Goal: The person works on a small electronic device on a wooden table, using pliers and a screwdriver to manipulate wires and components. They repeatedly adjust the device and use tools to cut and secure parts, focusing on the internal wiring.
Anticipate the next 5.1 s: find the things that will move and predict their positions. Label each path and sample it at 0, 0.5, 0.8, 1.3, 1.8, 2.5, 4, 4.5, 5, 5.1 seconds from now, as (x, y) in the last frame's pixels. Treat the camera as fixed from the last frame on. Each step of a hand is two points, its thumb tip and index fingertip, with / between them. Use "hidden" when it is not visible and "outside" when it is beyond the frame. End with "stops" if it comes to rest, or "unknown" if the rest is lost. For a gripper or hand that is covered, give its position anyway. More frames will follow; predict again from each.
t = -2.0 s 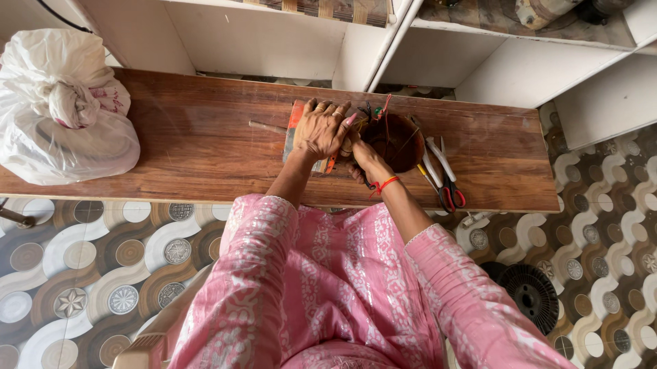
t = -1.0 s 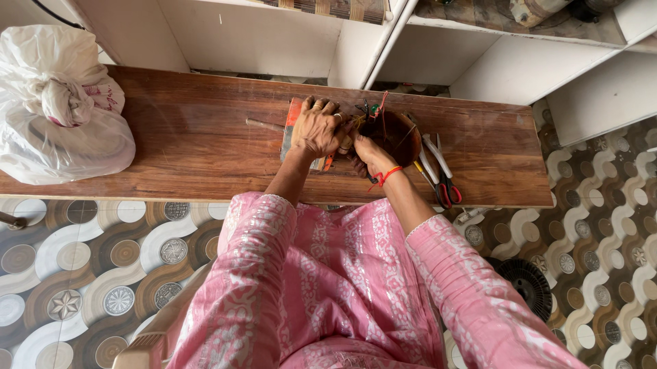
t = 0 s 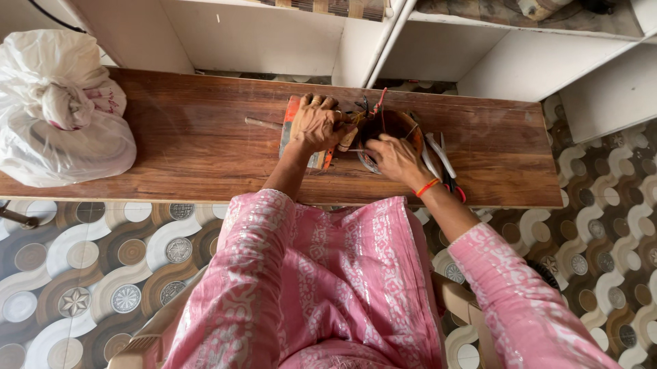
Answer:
small electric motor with orange frame and wires: (316, 134) (317, 134) (316, 135) (316, 134) (318, 133) (314, 138) (312, 145) stops
left hand: (354, 128)/(347, 119) (355, 126)/(347, 117) (355, 129)/(345, 116) (344, 125)/(343, 118) (344, 124)/(344, 118) (332, 109)/(328, 88) (316, 121)/(304, 114) stops
right hand: (375, 153)/(370, 149) (360, 151)/(367, 125) (351, 152)/(361, 123) (345, 148)/(356, 123) (363, 140)/(361, 130) (384, 155)/(387, 149) (345, 131)/(343, 136) (347, 122)/(346, 130) (351, 119)/(355, 132) (349, 113)/(349, 130)

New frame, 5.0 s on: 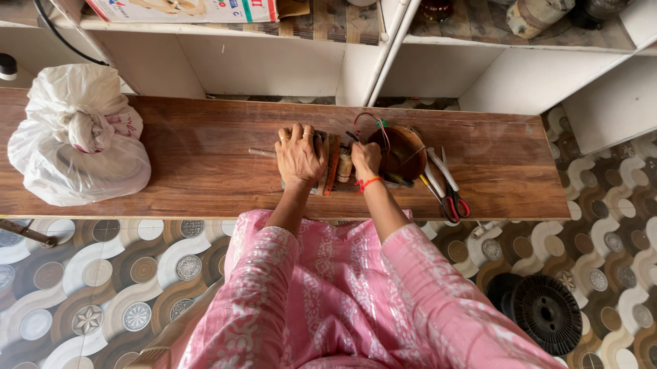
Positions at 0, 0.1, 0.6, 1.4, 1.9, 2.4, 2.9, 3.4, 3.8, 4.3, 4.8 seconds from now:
left hand: (319, 140)/(310, 132) (321, 139)/(310, 133) (324, 139)/(309, 130) (325, 136)/(310, 133) (323, 137)/(310, 131) (322, 139)/(307, 130) (326, 136)/(308, 129) (323, 128)/(305, 126) (334, 128)/(304, 122) stops
right hand: (355, 135)/(359, 148) (353, 129)/(353, 146) (382, 145)/(392, 140) (409, 96)/(417, 87) (364, 90)/(363, 85) (384, 106)/(378, 99) (358, 141)/(348, 129) (349, 156)/(351, 122) (351, 171)/(355, 128) (343, 172)/(350, 141) (348, 163)/(347, 137)

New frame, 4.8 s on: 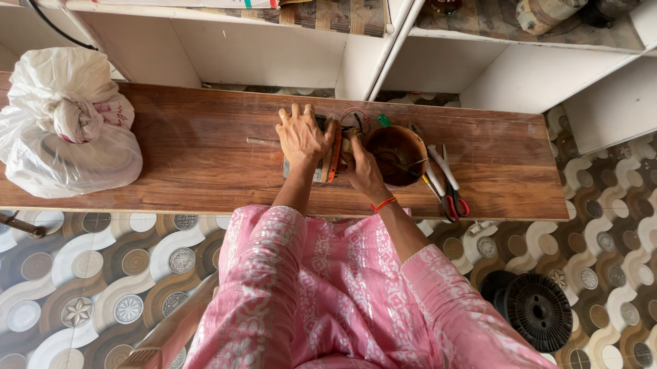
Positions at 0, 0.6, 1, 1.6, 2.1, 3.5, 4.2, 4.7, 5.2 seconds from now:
right hand: (349, 158)/(348, 131) (344, 141)/(347, 137) (349, 136)/(357, 129) (351, 128)/(351, 133) (348, 132)/(344, 131) (348, 131)/(348, 129) (345, 128)/(342, 129) (343, 126)/(340, 131) (393, 158)/(398, 148)

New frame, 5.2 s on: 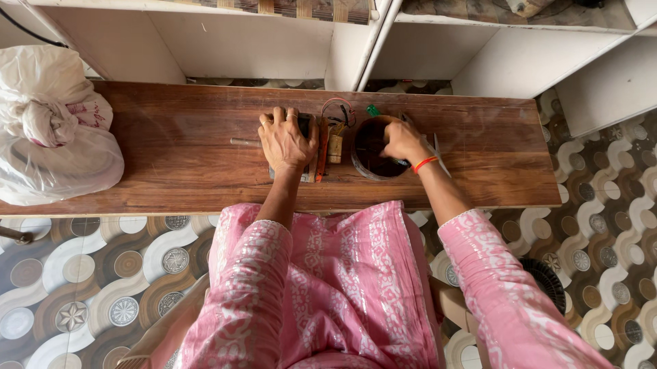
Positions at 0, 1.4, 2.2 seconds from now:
right hand: (383, 150)/(387, 140) (385, 154)/(375, 145) (384, 158)/(381, 155)

